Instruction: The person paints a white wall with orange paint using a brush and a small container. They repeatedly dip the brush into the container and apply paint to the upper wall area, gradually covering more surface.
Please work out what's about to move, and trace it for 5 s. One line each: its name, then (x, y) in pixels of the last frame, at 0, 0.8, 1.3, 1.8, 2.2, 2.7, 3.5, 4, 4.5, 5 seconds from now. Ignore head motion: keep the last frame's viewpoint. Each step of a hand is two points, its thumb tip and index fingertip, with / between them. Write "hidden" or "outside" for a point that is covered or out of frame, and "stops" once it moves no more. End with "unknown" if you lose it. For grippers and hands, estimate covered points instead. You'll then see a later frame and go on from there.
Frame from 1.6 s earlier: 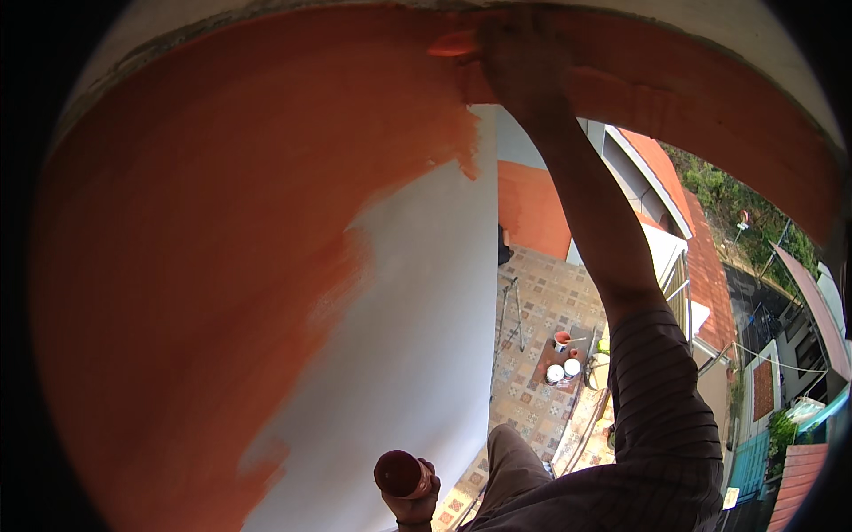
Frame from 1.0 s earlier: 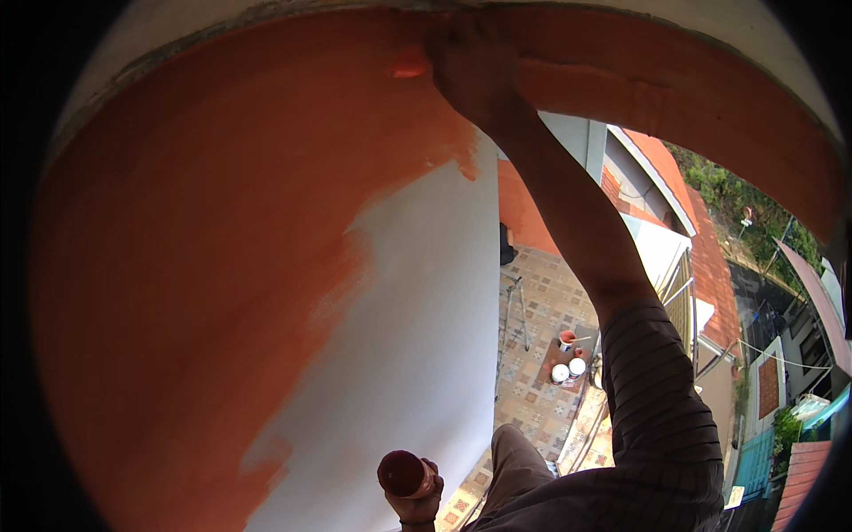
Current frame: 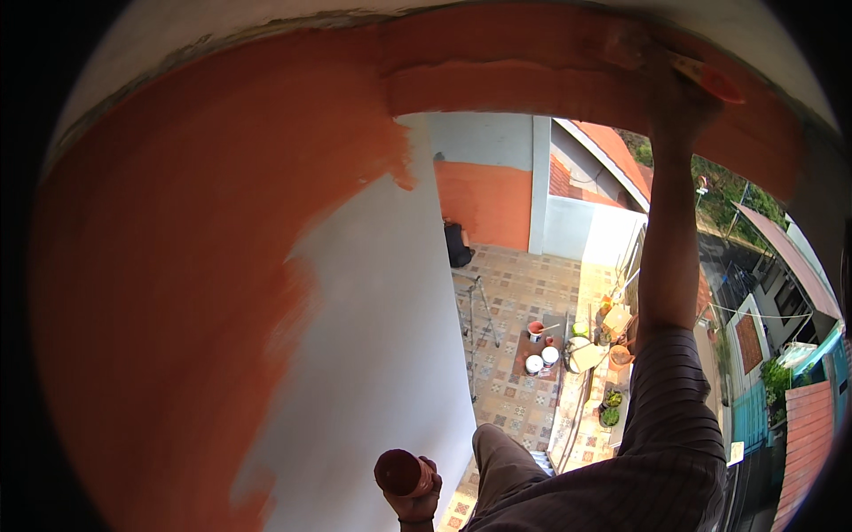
paintbrush with red-tipped yellow handle: (674, 63) (757, 104) (631, 57) (555, 41) (511, 46) (726, 94) (654, 84) (700, 91) (674, 93) (715, 105)
right hand: (647, 48)/(657, 48) (742, 98)/(743, 88) (645, 65)/(642, 50) (575, 42)/(581, 22) (532, 41)/(531, 31) (692, 83)/(696, 83) (629, 49)/(640, 59) (664, 59)/(671, 67) (658, 67)/(676, 79) (691, 70)/(695, 75)

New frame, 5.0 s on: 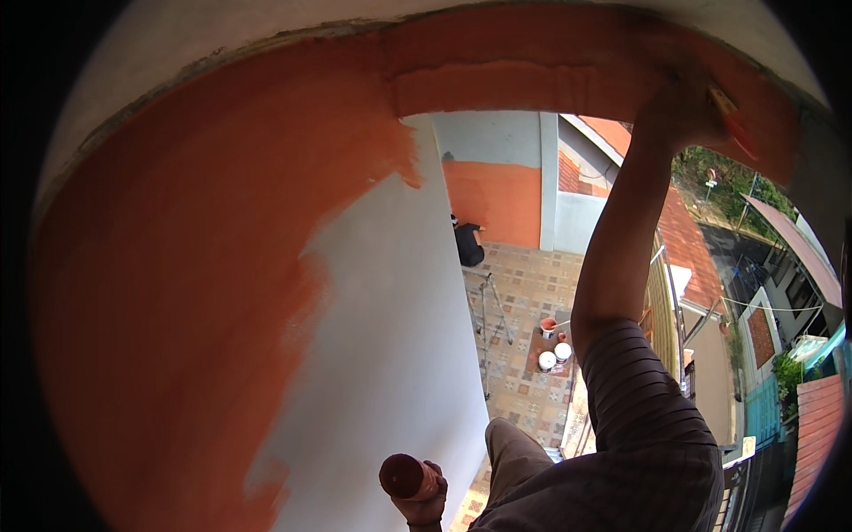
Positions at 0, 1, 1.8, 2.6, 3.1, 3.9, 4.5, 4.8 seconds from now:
paintbrush with red-tipped yellow handle: (712, 93) (507, 351) (526, 355) (521, 347) (508, 352) (495, 359) (472, 386) (459, 395)
small cup of orange paint: (407, 477) (410, 476) (428, 464) (425, 479) (425, 469) (425, 451) (431, 439) (435, 439)
left hand: (389, 475)/(406, 465) (450, 487)/(440, 478) (464, 469)/(453, 470) (422, 459)/(433, 448) (411, 462)/(427, 454) (404, 447)/(422, 433) (397, 438)/(417, 421) (398, 438)/(416, 423)
right hand: (686, 59)/(691, 64) (515, 342)/(510, 340) (529, 353)/(529, 351) (523, 342)/(520, 341) (512, 344)/(509, 343) (503, 345)/(500, 342) (477, 376)/(469, 364) (450, 387)/(449, 384)

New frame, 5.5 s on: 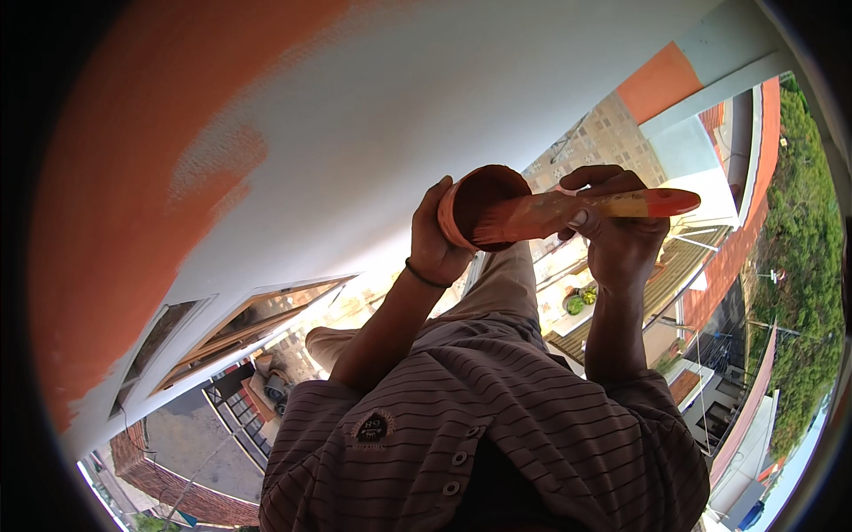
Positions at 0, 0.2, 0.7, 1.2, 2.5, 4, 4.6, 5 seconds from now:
paintbrush with red-tipped yellow handle: (583, 210) (575, 216) (556, 214) (555, 211) (542, 209) (554, 212) (562, 203) (563, 219)
small cup of orange paint: (483, 207) (486, 211) (486, 213) (484, 213) (488, 211) (459, 207) (471, 197) (476, 193)
left hand: (440, 179)/(481, 174) (441, 180)/(481, 176) (441, 180)/(485, 179) (437, 182)/(478, 179) (442, 180)/(482, 176) (426, 181)/(464, 178) (432, 177)/(468, 170) (440, 174)/(474, 162)
right hand: (563, 210)/(584, 190) (545, 218)/(568, 190) (527, 223)/(541, 210) (537, 213)/(549, 199) (511, 215)/(528, 198) (533, 212)/(546, 204) (594, 195)/(583, 193) (591, 220)/(585, 208)

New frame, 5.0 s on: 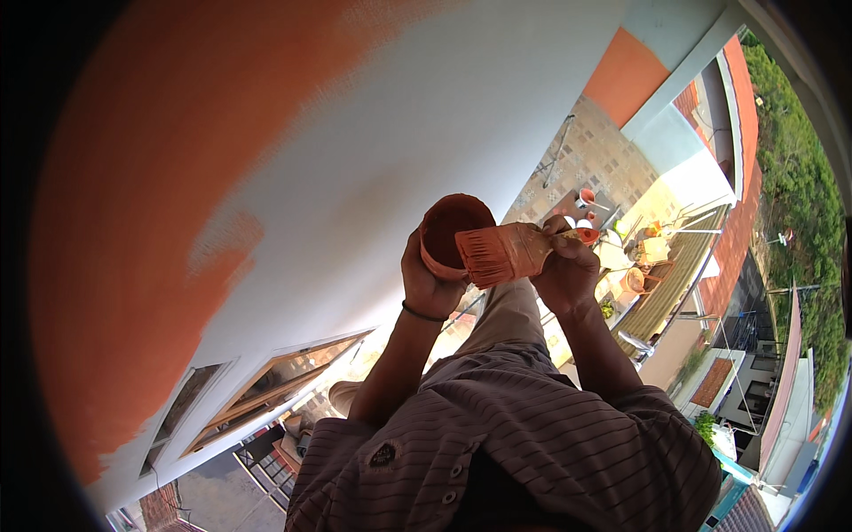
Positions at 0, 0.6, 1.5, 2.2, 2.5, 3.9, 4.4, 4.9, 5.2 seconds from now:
paintbrush with red-tipped yellow handle: (535, 245) (581, 216) hidden hidden hidden hidden hidden hidden hidden
small cup of orange paint: (457, 237) (460, 243) (451, 256) stops
left hand: (421, 225)/(450, 209) (431, 224)/(465, 213) (424, 241)/(455, 235) (419, 236)/(450, 229) stops
right hand: (561, 240)/(553, 230) (600, 229)/(608, 212) unknown

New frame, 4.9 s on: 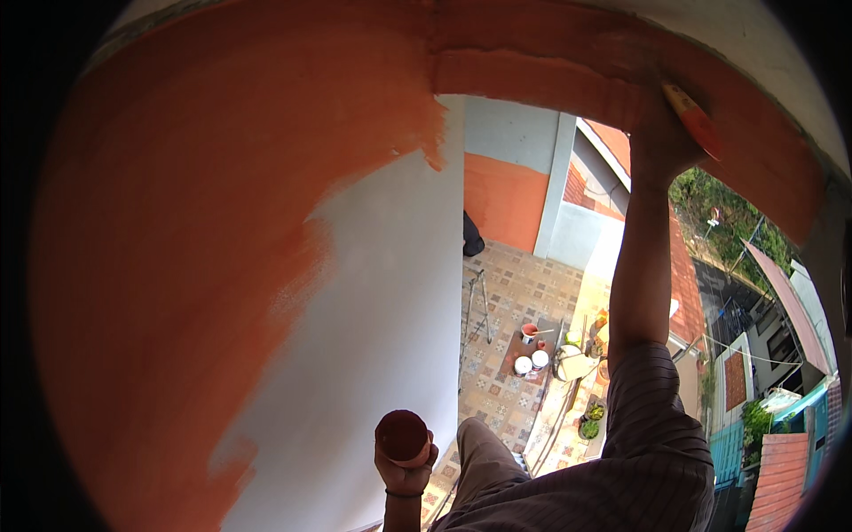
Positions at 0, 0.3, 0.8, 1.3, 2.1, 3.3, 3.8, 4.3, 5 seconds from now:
paintbrush with red-tipped yellow handle: (666, 89) (633, 69) (642, 67) (675, 80) (732, 117) (744, 123) (785, 171) (561, 60) (510, 39)
right hand: (646, 81)/(668, 77) (606, 57)/(625, 51) (617, 55)/(635, 53) (652, 64)/(668, 68) (716, 103)/(727, 105) (733, 120)/(756, 117) (764, 147)/(791, 157) (533, 62)/(537, 50) (495, 32)/(505, 23)

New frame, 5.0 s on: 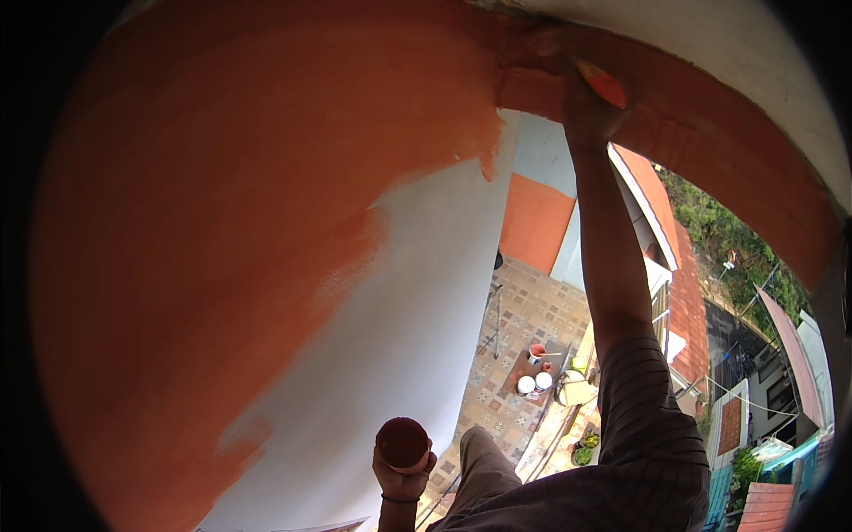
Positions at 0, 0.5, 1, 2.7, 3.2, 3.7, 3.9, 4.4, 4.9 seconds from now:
paintbrush with red-tipped yellow handle: (579, 66) (578, 63) (590, 63) (557, 63) (555, 71) (549, 58) stops
left hand: (379, 439)/(403, 429) (378, 438)/(400, 428) (378, 439)/(402, 430) (367, 442)/(389, 431) stops
right hand: (566, 58)/(577, 51) (561, 56)/(580, 52) (573, 53)/(592, 49) (540, 55)/(559, 48) (535, 65)/(555, 56) (531, 52)/(550, 44) (533, 55)/(548, 43) (533, 60)/(545, 48) (544, 53)/(556, 39)

